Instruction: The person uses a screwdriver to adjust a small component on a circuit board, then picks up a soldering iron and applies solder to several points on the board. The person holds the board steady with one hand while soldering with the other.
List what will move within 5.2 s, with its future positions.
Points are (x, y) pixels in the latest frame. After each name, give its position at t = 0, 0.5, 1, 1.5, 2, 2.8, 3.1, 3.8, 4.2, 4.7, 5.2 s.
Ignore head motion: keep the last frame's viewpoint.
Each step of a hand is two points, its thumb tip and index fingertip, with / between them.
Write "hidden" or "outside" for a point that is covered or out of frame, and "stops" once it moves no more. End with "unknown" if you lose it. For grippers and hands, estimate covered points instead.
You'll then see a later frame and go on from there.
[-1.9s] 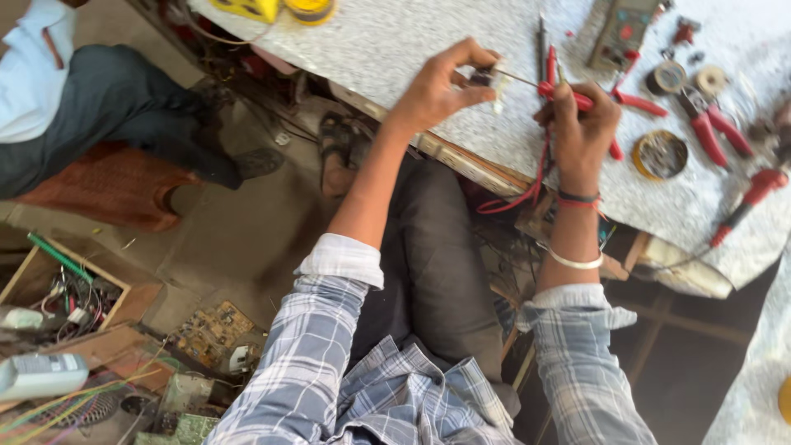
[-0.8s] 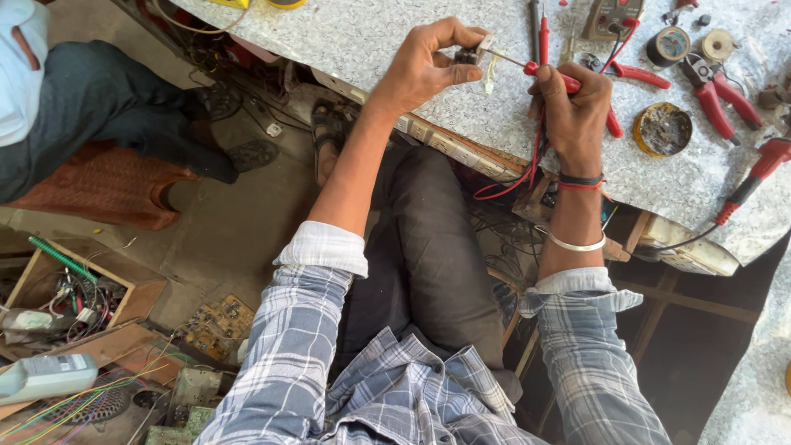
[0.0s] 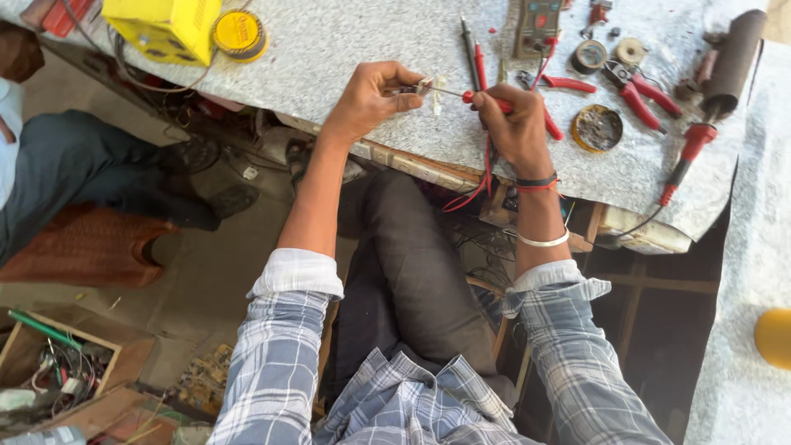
small red-handled screwdriver: (470, 98) (420, 89) (412, 100) (405, 107) (410, 110) (413, 101) (416, 102) (463, 74) stops
translucent yellow-green tester screwdriver: (502, 70) (502, 70) (502, 70) (502, 70) (502, 70) (502, 70) (502, 70) (497, 88) (498, 66) (422, 115) (429, 97)
small circuit board with black and metal parts: (418, 88) (385, 66) (387, 81) (382, 87) (387, 89) (388, 84) (389, 79) (384, 75) (383, 72) (350, 55) (375, 66)
left hand: (426, 102)/(425, 81) (399, 70)/(394, 57) (403, 83)/(390, 71) (404, 81)/(383, 80) (412, 78)/(390, 76) (414, 76)/(391, 71) (412, 73)/(389, 69) (401, 71)/(390, 57) (398, 63)/(398, 56) (361, 44)/(370, 36) (389, 69)/(388, 44)
right hand: (477, 95)/(477, 108) (421, 89)/(412, 102) (414, 101)/(411, 124) (408, 107)/(408, 131) (406, 115)/(413, 131) (412, 115)/(426, 115) (409, 108)/(424, 110) (489, 93)/(495, 79) (502, 90)/(505, 75) (429, 127)/(432, 118) (431, 114)/(434, 99)

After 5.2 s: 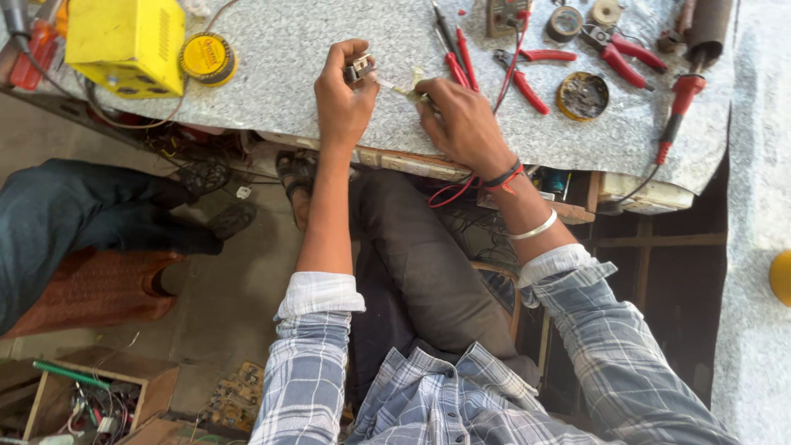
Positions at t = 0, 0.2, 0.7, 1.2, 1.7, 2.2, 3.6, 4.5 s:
translucent yellow-green tester screwdriver: (413, 95) (421, 90) (423, 94) (418, 95) (419, 96) (411, 101) (406, 99) (416, 76)
small circuit board with black and metal parts: (358, 68) (370, 74) (376, 83) (376, 84) (381, 84) (374, 87) (379, 94) (373, 81)
left hand: (373, 69)/(367, 44) (386, 79)/(381, 62) (393, 84)/(385, 68) (394, 89)/(387, 72) (394, 87)/(388, 70) (396, 86)/(384, 74) (405, 90)/(389, 88) (386, 85)/(377, 52)
right hand: (421, 107)/(422, 91) (425, 96)/(427, 86) (423, 97)/(430, 94) (418, 99)/(426, 94) (419, 96)/(424, 98) (413, 93)/(406, 120) (401, 107)/(428, 109) (407, 80)/(417, 80)

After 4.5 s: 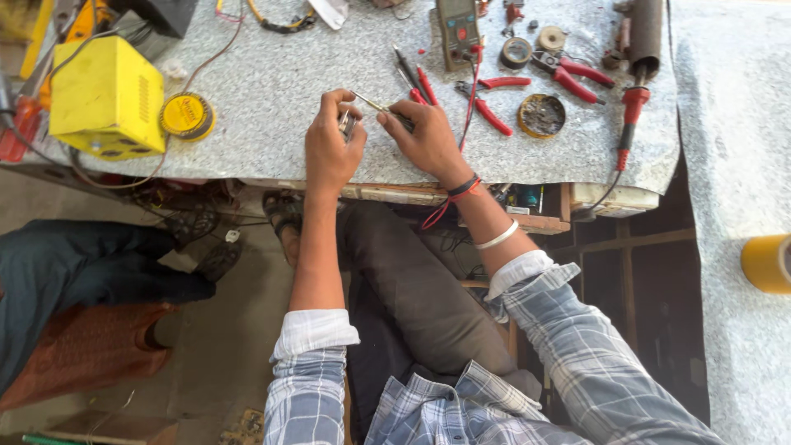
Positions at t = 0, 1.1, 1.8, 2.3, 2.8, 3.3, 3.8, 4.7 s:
translucent yellow-green tester screwdriver: (387, 112) (372, 130) (389, 106) stops
small circuit board with black and metal parts: (347, 121) (362, 136) (369, 121) stops
left hand: (360, 123)/(349, 95) (389, 141)/(374, 106) (382, 132)/(371, 113) stops
right hand: (380, 117)/(389, 116) (378, 145)/(376, 127) (386, 121)/(391, 110) stops

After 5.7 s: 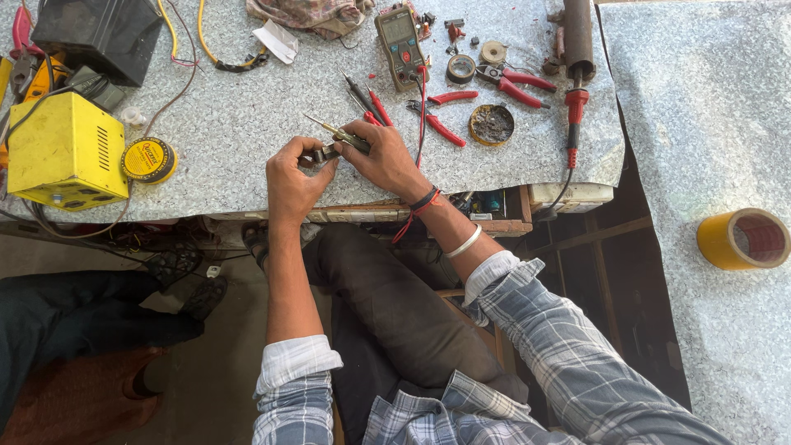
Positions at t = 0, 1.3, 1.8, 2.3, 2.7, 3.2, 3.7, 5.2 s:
translucent yellow-green tester screwdriver: (340, 133) (339, 135) (338, 134) (338, 138) stops
right hand: (337, 147)/(342, 136) (336, 149)/(342, 138) (337, 148)/(341, 135) (336, 154)/(342, 140) (337, 153)/(344, 140) (337, 159)/(344, 142) (334, 169)/(338, 147) (334, 161)/(342, 144)

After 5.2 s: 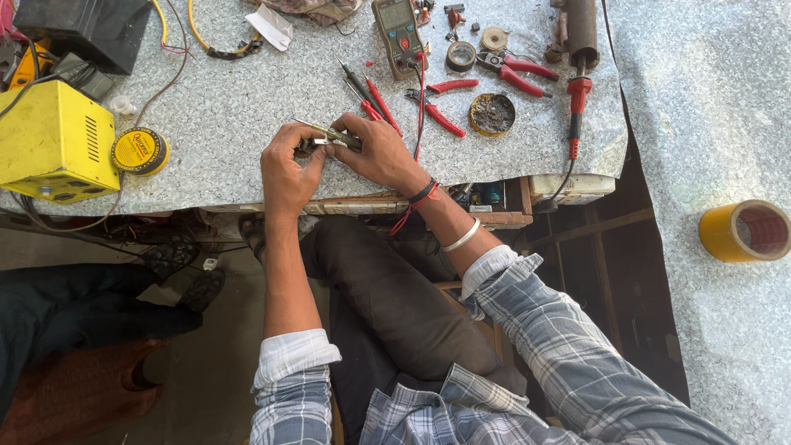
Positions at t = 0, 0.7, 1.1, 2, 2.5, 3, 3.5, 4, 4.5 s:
left hand: (327, 148)/(322, 137) (326, 148)/(317, 139) (328, 144)/(310, 127) (326, 145)/(311, 132) (321, 144)/(309, 129) (325, 145)/(315, 136) (326, 143)/(313, 145) (322, 140)/(314, 134) (319, 151)/(315, 130)

